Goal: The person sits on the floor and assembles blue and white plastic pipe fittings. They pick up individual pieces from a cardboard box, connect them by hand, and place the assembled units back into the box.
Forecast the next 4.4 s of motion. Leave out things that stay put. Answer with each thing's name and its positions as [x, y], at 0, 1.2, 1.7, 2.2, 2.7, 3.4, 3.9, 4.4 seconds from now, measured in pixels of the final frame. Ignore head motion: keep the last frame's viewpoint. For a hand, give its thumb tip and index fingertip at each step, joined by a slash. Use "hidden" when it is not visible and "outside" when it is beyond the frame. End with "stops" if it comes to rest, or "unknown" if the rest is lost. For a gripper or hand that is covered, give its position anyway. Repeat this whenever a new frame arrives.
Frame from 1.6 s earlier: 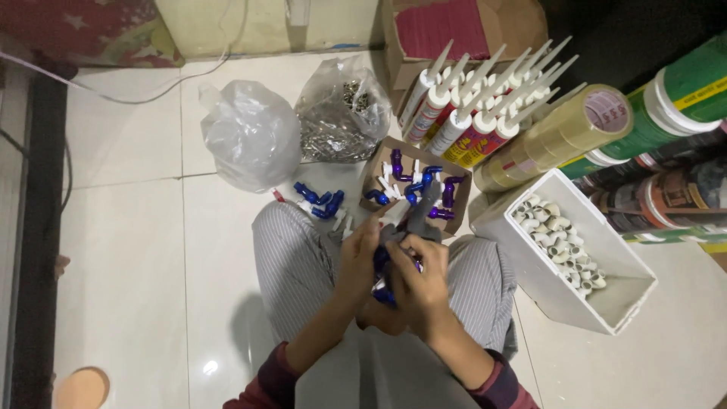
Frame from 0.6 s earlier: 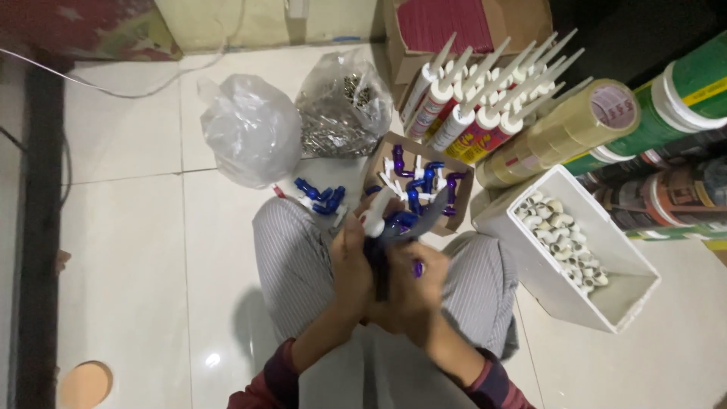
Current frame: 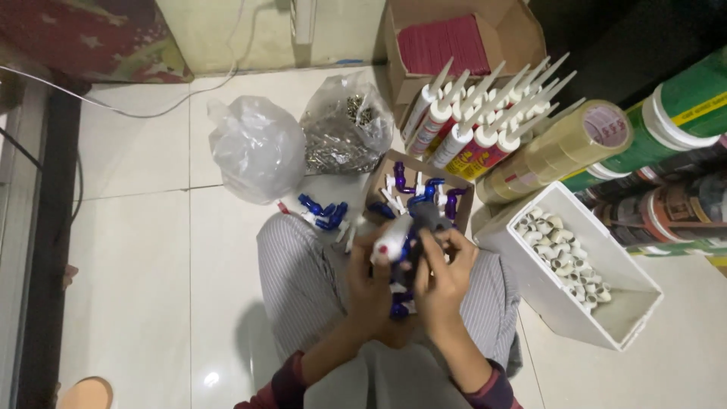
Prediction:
blue plastic tap with white handle: [400, 248] [412, 284] [414, 281] [399, 277] [370, 244] [392, 243] [417, 260] [403, 238]
dark gray cloth: [424, 229] [431, 248] [452, 227] [420, 240] [386, 264] [396, 267] [405, 283] [435, 253]
left hand: [378, 254]/[387, 230] [430, 319]/[410, 290] [427, 326]/[392, 281] [384, 293]/[375, 257] [338, 214]/[364, 197] [379, 221]/[406, 202] [412, 225]/[436, 221] [403, 228]/[397, 221]
right hand: [428, 251]/[419, 236] [439, 282]/[434, 277] [466, 254]/[459, 253] [428, 265]/[417, 266] [371, 301]/[368, 281] [408, 276]/[396, 273] [434, 262]/[414, 267] [466, 255]/[457, 255]

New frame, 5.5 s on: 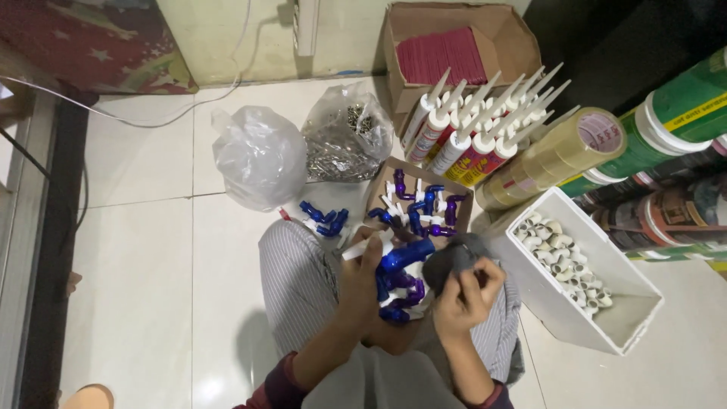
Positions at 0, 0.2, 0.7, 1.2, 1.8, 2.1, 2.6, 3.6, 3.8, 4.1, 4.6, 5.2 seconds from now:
blue plastic tap with white handle: [394, 259] [407, 269] [404, 278] [391, 252] [388, 267] [387, 257] [391, 248] [390, 249] [390, 248] [408, 259] [400, 248] [391, 236]
dark gray cloth: [450, 261] [454, 257] [432, 241] [421, 272] [415, 248] [418, 251] [411, 258] [388, 274] [404, 262] [417, 269] [428, 274] [412, 261]
left hand: [376, 238]/[385, 234] [392, 252]/[390, 257] [388, 271]/[385, 265] [369, 242]/[371, 244] [374, 244]/[382, 253] [367, 244]/[366, 250] [373, 240]/[372, 248] [345, 225]/[375, 238] [363, 225]/[385, 223] [390, 252]/[407, 235] [394, 245]/[396, 237] [377, 234]/[374, 221]
right hand: [456, 270]/[453, 269] [448, 272]/[440, 264] [455, 268]/[437, 259] [439, 261]/[425, 266] [446, 243]/[427, 241] [422, 260]/[417, 252] [409, 279]/[411, 271] [392, 283]/[399, 278] [412, 270]/[409, 267] [426, 273]/[431, 257] [439, 279]/[432, 274] [417, 261]/[413, 259]

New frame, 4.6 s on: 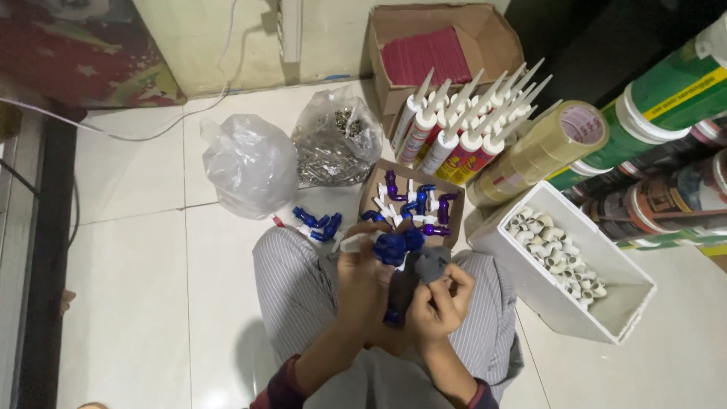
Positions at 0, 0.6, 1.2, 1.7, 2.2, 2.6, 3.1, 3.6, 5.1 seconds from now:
blue plastic tap with white handle: [390, 245] [382, 235] [398, 261] [393, 263] [388, 254] [399, 260] [383, 241] [402, 227] [407, 198]
dark gray cloth: [420, 270] [402, 259] [408, 243] [409, 239] [442, 259] [419, 280] [390, 304] [397, 324] [397, 324]
left hand: [383, 242]/[385, 235] [368, 233]/[365, 220] [382, 258]/[382, 225] [379, 253]/[386, 226] [378, 227]/[382, 234] [385, 237]/[383, 235] [366, 230]/[369, 226] [397, 224]/[378, 220] [384, 230]/[374, 231]
right hand: [432, 275]/[424, 270] [409, 258]/[405, 257] [423, 249]/[415, 241] [417, 265]/[405, 257] [458, 252]/[458, 234] [418, 260]/[413, 245] [412, 276]/[403, 268] [410, 244]/[414, 232] [401, 251]/[408, 244]

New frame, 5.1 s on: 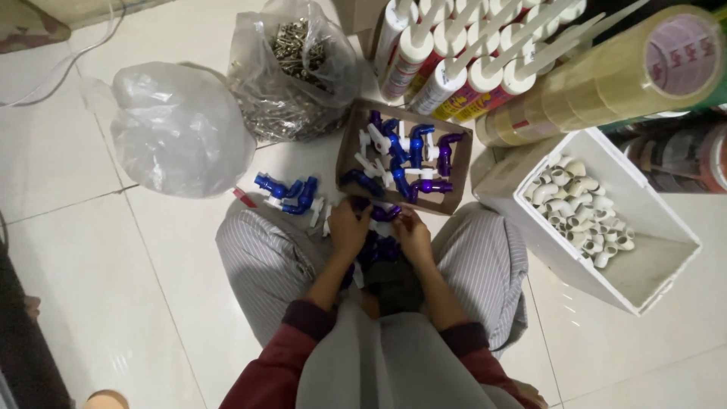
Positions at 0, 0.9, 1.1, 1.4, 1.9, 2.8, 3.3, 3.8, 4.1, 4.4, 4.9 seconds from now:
dark gray cloth: [393, 285] [443, 234] [452, 255] [407, 267] [439, 264] [403, 261] [409, 281] [378, 305] [386, 314] [385, 318] [369, 327]
purple plastic tap with white handle: [381, 211] [307, 261] [349, 306] [344, 342] [381, 335] [352, 356] [369, 331] [344, 370] [349, 393] outside [343, 346]
left hand: [368, 205]/[357, 205] [337, 288]/[343, 278] [373, 353]/[343, 263] [340, 364]/[380, 336] [368, 363]/[371, 308] [367, 388]/[346, 335] [345, 346]/[355, 298] [310, 385]/[300, 298] outside/[365, 321] outside/[377, 353] [301, 359]/[347, 302]
right hand: [392, 222]/[401, 210] [449, 272]/[453, 278] [476, 314]/[483, 301] [426, 353]/[422, 352] [465, 357]/[452, 363] [422, 384]/[411, 390] [440, 374]/[445, 355] outside/[372, 408] outside/[375, 370] [390, 389]/[385, 373] [374, 401]/[371, 406]

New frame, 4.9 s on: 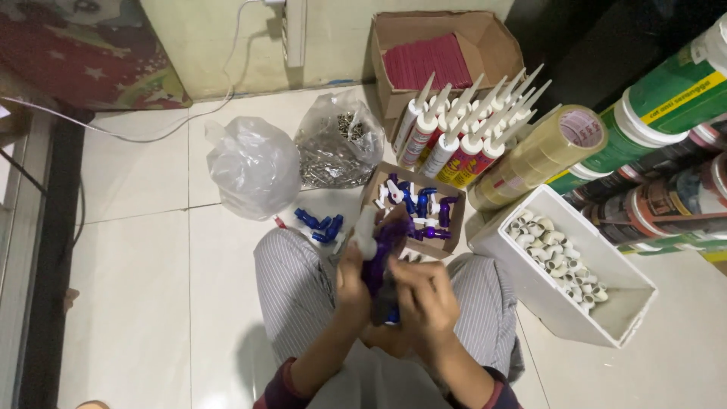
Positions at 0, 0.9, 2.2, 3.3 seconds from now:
dark gray cloth: [385, 295] [385, 291] [414, 287] [448, 259]
purple plastic tap with white handle: [378, 250] [389, 247] [402, 265] [408, 267]
left hand: [353, 244]/[382, 227] [355, 238]/[390, 237] [399, 273]/[399, 242] [416, 309]/[402, 249]
right hand: [401, 269]/[400, 264] [398, 277]/[393, 270] [433, 244]/[431, 234] [469, 239]/[462, 235]

